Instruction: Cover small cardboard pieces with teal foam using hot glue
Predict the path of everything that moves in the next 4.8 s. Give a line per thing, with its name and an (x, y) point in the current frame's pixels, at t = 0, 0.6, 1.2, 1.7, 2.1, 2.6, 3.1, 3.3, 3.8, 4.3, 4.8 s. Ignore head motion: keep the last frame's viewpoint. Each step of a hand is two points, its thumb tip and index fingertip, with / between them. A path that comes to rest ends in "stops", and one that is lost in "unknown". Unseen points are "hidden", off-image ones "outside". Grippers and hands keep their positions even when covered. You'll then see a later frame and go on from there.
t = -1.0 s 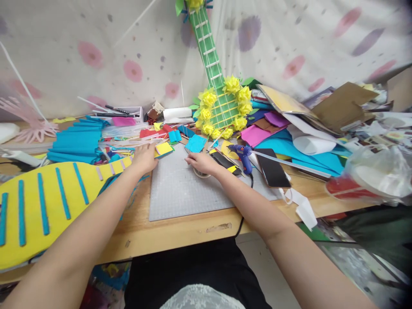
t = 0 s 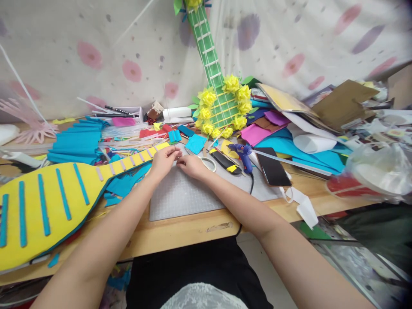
yellow foam guitar with teal stripes: (64, 194) (64, 194) (62, 197) (57, 199) stops
left hand: (179, 153)/(180, 151) (174, 148)/(172, 150) (158, 161)/(153, 149) (156, 167)/(154, 154) (160, 153)/(157, 144) (173, 164)/(169, 143) (163, 157)/(162, 142) (174, 154)/(171, 140) (186, 164)/(189, 159) (169, 145)/(178, 140) (148, 139)/(151, 135)
right hand: (178, 165)/(177, 167) (179, 167)/(178, 167) (187, 146)/(185, 147) (179, 144)/(177, 146) (181, 142)/(179, 140) (182, 142)/(189, 139) unknown

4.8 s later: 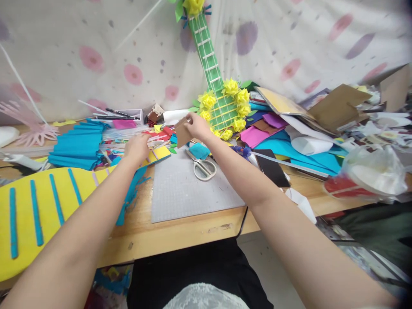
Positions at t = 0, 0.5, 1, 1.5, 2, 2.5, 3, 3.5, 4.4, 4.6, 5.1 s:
small brown cardboard piece: (183, 131) (183, 172) (180, 171) stops
black marker: hidden hidden hidden hidden hidden hidden hidden (175, 134) (179, 149) (186, 151) (194, 156)
small teal foam square: (174, 139) (174, 139) (174, 139) (174, 139) (174, 139) (174, 139) (172, 144) (170, 153) stops
dark teal foam strip: hidden hidden hidden hidden hidden (186, 135) (184, 140) (181, 146) stops
left hand: (149, 141)/(152, 137) (189, 182)/(184, 160) (187, 178)/(178, 159) (186, 175)/(179, 158) (154, 158)/(156, 150) (148, 157)/(152, 149) (147, 158)/(152, 150) (147, 157)/(151, 150) (178, 159)/(181, 155) (179, 162)/(183, 156) (170, 163)/(171, 158)
right hand: (187, 126)/(186, 121) (182, 160)/(182, 160) (192, 163)/(191, 158) (191, 150)/(192, 151) (178, 144)/(180, 144) (187, 139)/(190, 132) (180, 143)/(174, 140) (176, 135)/(174, 134) (175, 141)/(178, 142) (172, 155)/(176, 158) (191, 146)/(185, 157)

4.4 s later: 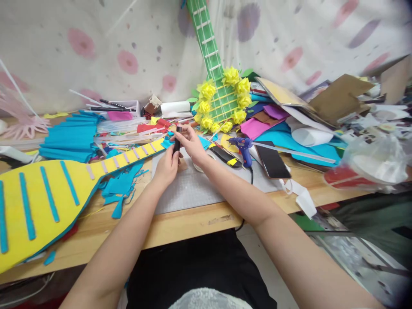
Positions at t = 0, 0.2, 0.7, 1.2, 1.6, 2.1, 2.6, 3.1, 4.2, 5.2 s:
small brown cardboard piece: (182, 165) (182, 165) (182, 165) (177, 165) (170, 152) (180, 163) (181, 165) (179, 160) (180, 166) (179, 164)
black marker: (177, 140) (184, 142) (193, 147) (194, 146) (207, 142) (200, 145) (197, 146) (208, 142) (199, 146) (191, 150)
left hand: (176, 151)/(179, 146) (177, 153)/(181, 148) (168, 155)/(169, 150) (176, 169)/(172, 151) (167, 157)/(163, 140) (178, 167)/(174, 151) (181, 174)/(173, 148) (181, 170)/(173, 149) (174, 163)/(170, 152) (180, 171)/(164, 141)
right hand: (173, 131)/(176, 132) (170, 145)/(174, 150) (190, 137)/(184, 149) (187, 141)/(189, 146) (200, 134)/(198, 137) (188, 142)/(192, 147) (185, 147)/(189, 150) (196, 136)/(199, 139) (188, 142)/(187, 146) (181, 148)/(185, 152)

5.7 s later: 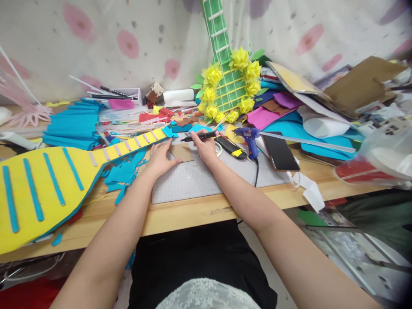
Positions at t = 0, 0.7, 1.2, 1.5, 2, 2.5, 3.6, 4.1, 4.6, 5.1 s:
left hand: (181, 161)/(174, 139) (181, 160)/(173, 136) (181, 160)/(172, 137) (181, 160)/(173, 136) (182, 160)/(173, 137) (181, 160)/(173, 136) (171, 150)/(167, 136) (159, 143)/(155, 132) (161, 142)/(157, 132) (161, 139)/(157, 124)
right hand: (191, 132)/(194, 139) (183, 139)/(187, 142) (182, 140)/(186, 142) (183, 138)/(186, 141) (186, 137)/(189, 141) (185, 138)/(189, 142) (190, 134)/(191, 135) (187, 134)/(185, 133) (188, 134)/(186, 135) (186, 136)/(183, 131)

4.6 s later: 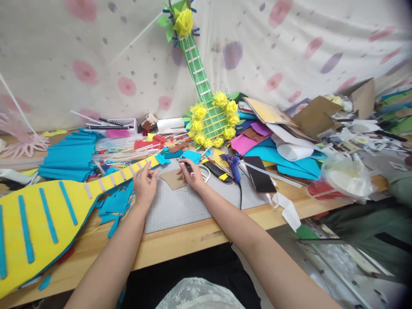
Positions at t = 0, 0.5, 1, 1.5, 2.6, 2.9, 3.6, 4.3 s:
yellow foam guitar with teal stripes: (48, 215) (50, 215) (46, 216) (72, 201) stops
black marker: (187, 167) (185, 166) (184, 160) (290, 120) (292, 119) (284, 119) (295, 96) (310, 61)
stack of cardboard and paper sheets: (270, 114) (270, 114) (270, 114) (270, 112) (267, 108) (265, 110) (276, 106) (290, 99)
left hand: (155, 171)/(152, 162) (155, 167)/(152, 154) (155, 169)/(149, 152) (191, 148)/(192, 140) (208, 146)/(210, 140) (210, 146)/(212, 140) (221, 145)/(225, 140) (211, 145)/(215, 140)
right hand: (180, 164)/(178, 163) (178, 165)/(176, 160) (179, 166)/(179, 156) (280, 126)/(288, 119) (292, 124)/(290, 121) (277, 125)/(281, 120) unknown

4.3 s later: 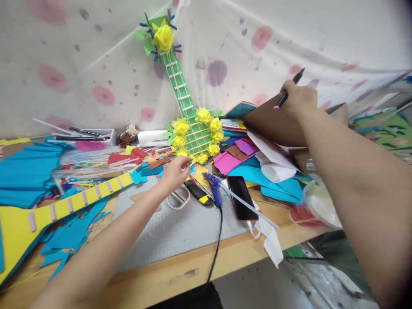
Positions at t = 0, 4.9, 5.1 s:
black marker: (290, 88) (184, 145) hidden
large notched cardboard sheet: hidden (94, 142) (84, 154)
stack of cardboard and paper sheets: (274, 120) (261, 155) (261, 155)
left hand: (190, 167)/(195, 161) (76, 165)/(58, 163) (63, 170)/(38, 166)
right hand: (270, 101)/(283, 94) (189, 151)/(190, 150) (191, 169)/(191, 166)

